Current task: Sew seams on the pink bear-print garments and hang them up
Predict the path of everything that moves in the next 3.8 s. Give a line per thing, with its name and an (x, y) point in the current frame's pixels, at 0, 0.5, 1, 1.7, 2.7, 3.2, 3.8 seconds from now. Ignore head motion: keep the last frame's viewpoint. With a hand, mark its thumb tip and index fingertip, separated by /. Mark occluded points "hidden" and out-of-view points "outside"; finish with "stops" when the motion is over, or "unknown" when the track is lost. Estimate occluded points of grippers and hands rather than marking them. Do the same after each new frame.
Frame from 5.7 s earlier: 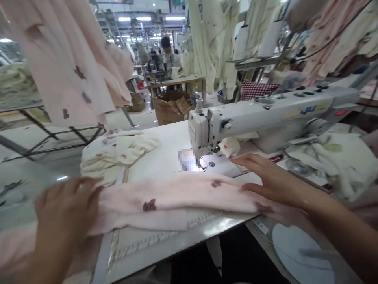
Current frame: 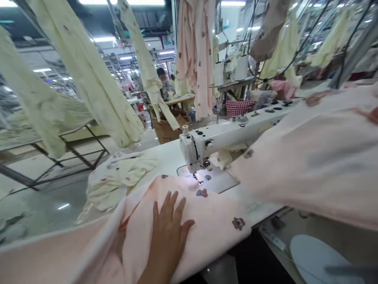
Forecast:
pink bear-print garment: (171, 225) (179, 200) (187, 178) (165, 217) (167, 208) (172, 202) (181, 201)

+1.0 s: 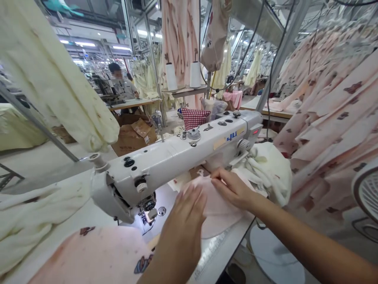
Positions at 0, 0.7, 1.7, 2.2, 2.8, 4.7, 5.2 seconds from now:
pink bear-print garment: (97, 256) outside outside outside outside outside outside
left hand: (195, 221)/(204, 202) (112, 263)/(120, 267) (136, 256)/(139, 235) (147, 244)/(147, 223) outside (126, 231)/(127, 233) outside
right hand: (213, 180)/(212, 184) outside outside outside outside outside/(166, 269) outside

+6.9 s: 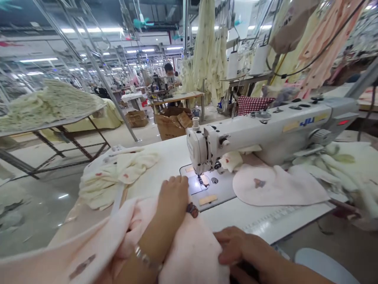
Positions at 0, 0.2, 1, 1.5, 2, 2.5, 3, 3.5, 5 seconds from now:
pink bear-print garment: (157, 241) (159, 236) (103, 241) (156, 234) (150, 235) (155, 228) (153, 221) (147, 207) (154, 230)
left hand: (181, 187)/(184, 191) (192, 182)/(194, 181) unknown
right hand: (236, 267)/(227, 274) (240, 240)/(234, 247) unknown

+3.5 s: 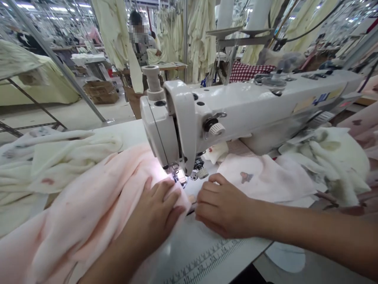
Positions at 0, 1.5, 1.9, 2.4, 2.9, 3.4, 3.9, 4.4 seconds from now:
pink bear-print garment: (109, 209) (119, 235) (146, 247) (119, 267) (107, 272) (100, 279) outside (126, 264)
right hand: (198, 212)/(200, 213) (198, 283)/(187, 271) outside outside/(221, 272) outside/(184, 267) outside outside/(212, 244) outside

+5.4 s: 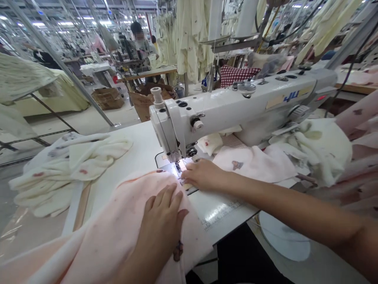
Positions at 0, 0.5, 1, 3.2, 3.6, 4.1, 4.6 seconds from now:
pink bear-print garment: (130, 229) (133, 225) (131, 224) (121, 204) (126, 190) (128, 186) (128, 181)
left hand: (181, 206)/(182, 195) (181, 197)/(182, 189) (187, 204)/(188, 189) (163, 169)/(165, 155) (159, 161)/(164, 159) (161, 163)/(167, 164) (166, 165)/(169, 159)
right hand: (186, 179)/(184, 178) (195, 197)/(196, 199) (191, 181)/(195, 180) unknown

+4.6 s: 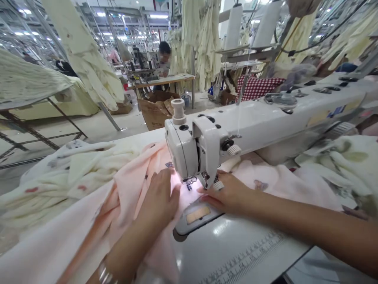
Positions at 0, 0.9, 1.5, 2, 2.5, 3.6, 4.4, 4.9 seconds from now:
pink bear-print garment: (130, 205) (131, 213) (129, 217) (128, 214) (128, 216) (134, 203) (135, 197) (144, 185)
rounded pink bear-print fabric piece: (282, 186) (282, 186) (282, 186) (282, 186) (282, 186) (282, 186) (282, 186) (278, 174)
left hand: (176, 185)/(179, 177) (181, 209)/(185, 214) (182, 210)/(178, 222) (181, 225)/(187, 227) (183, 218)/(186, 211) (190, 204)/(195, 202) (190, 204)/(194, 202) (194, 212)/(197, 204)
right hand: (200, 195)/(201, 192) (197, 247)/(183, 219) (192, 260)/(180, 238) (198, 227)/(193, 223) (193, 237)/(191, 222) (198, 216)/(196, 210) (205, 175)/(201, 185) (267, 201)/(264, 201)

